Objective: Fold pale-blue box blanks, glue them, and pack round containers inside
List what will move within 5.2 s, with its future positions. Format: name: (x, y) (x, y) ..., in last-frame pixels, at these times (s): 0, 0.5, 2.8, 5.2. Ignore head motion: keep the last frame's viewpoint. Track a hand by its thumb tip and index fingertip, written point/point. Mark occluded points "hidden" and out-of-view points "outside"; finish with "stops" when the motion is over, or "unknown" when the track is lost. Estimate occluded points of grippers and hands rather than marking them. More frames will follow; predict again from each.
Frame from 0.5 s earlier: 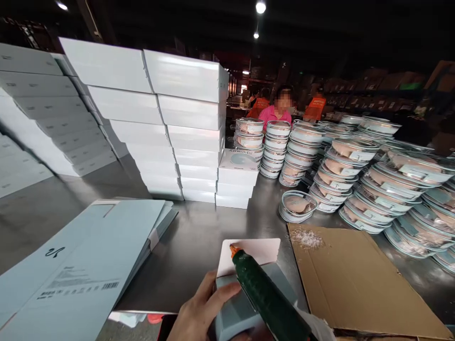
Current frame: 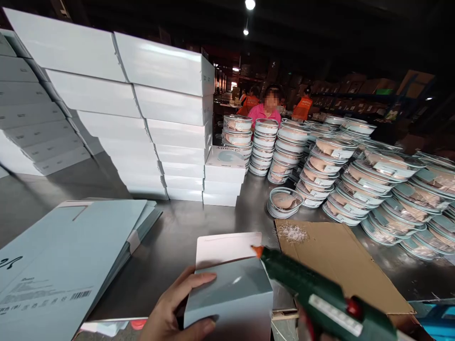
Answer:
green hot glue gun: (323, 298) (329, 260) (329, 260) (254, 256)
pale-blue cardboard box: (229, 294) (238, 304) (230, 274) (236, 245)
left hand: (209, 317)/(212, 280) (213, 332)/(218, 289) (205, 293)/(213, 234) (227, 266)/(230, 235)
right hand: (326, 282)/(311, 280) (314, 295)/(320, 247) unknown

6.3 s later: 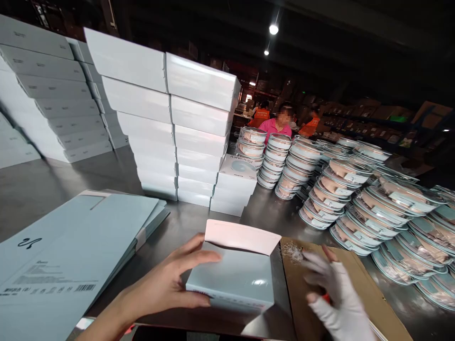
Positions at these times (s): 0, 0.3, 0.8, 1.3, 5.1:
green hot glue gun: (317, 289) (334, 292) (334, 292) hidden hidden
pale-blue cardboard box: (233, 275) (233, 278) (222, 274) (276, 178) (245, 163)
pale-blue cardboard box: (60, 260) (60, 260) (60, 260) (60, 260) (226, 324)
left hand: (209, 299)/(222, 262) (204, 298)/(201, 258) (199, 266)/(206, 256) (123, 257)/(132, 237) outside/(227, 299)
right hand: (309, 298)/(319, 257) (265, 307)/(267, 269) (275, 292)/(287, 258) (267, 203)/(291, 181) unknown

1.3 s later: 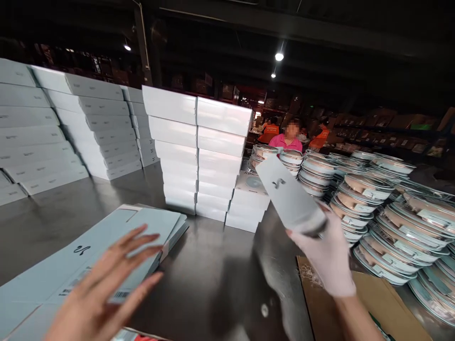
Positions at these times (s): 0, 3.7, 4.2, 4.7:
pale-blue cardboard box: (288, 194) (257, 179) stops
pale-blue cardboard box: (89, 256) (251, 340) (243, 339) outside
left hand: (155, 268)/(163, 250) outside/(246, 319) outside/(215, 315) outside/(216, 325)

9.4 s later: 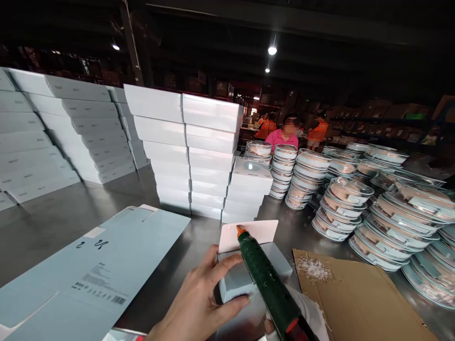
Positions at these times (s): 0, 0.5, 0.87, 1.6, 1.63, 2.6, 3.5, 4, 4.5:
green hot glue gun: hidden (329, 297) (334, 301) (350, 312) stops
pale-blue cardboard box: (249, 270) (242, 281) (239, 286) (237, 287) (237, 288) (294, 176) (254, 161) stops
pale-blue cardboard box: (92, 270) (92, 270) (92, 270) (92, 270) (92, 270) (92, 270) hidden hidden (244, 306)
left hand: (240, 297)/(244, 260) (225, 290)/(230, 258) (215, 311)/(228, 272) (216, 304)/(230, 306) (216, 306)/(231, 309) (133, 248)/(137, 232) unknown

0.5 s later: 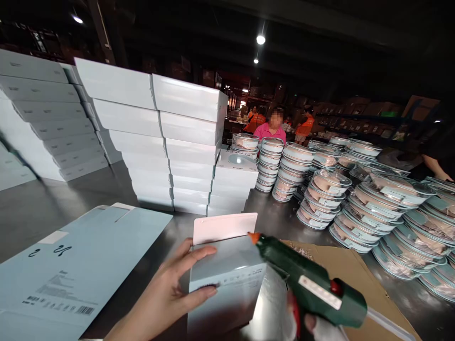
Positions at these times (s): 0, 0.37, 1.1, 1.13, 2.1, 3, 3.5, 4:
green hot glue gun: (309, 282) (314, 286) (327, 296) stops
pale-blue cardboard box: (226, 275) (222, 280) (220, 282) (219, 283) (279, 167) (239, 152) stops
pale-blue cardboard box: (71, 270) (71, 270) (71, 270) (71, 270) (71, 270) hidden hidden (224, 301)
left hand: (208, 285)/(214, 253) (198, 307)/(211, 267) (197, 301)/(212, 301) (197, 302)/(213, 304) (99, 251)/(103, 232) unknown

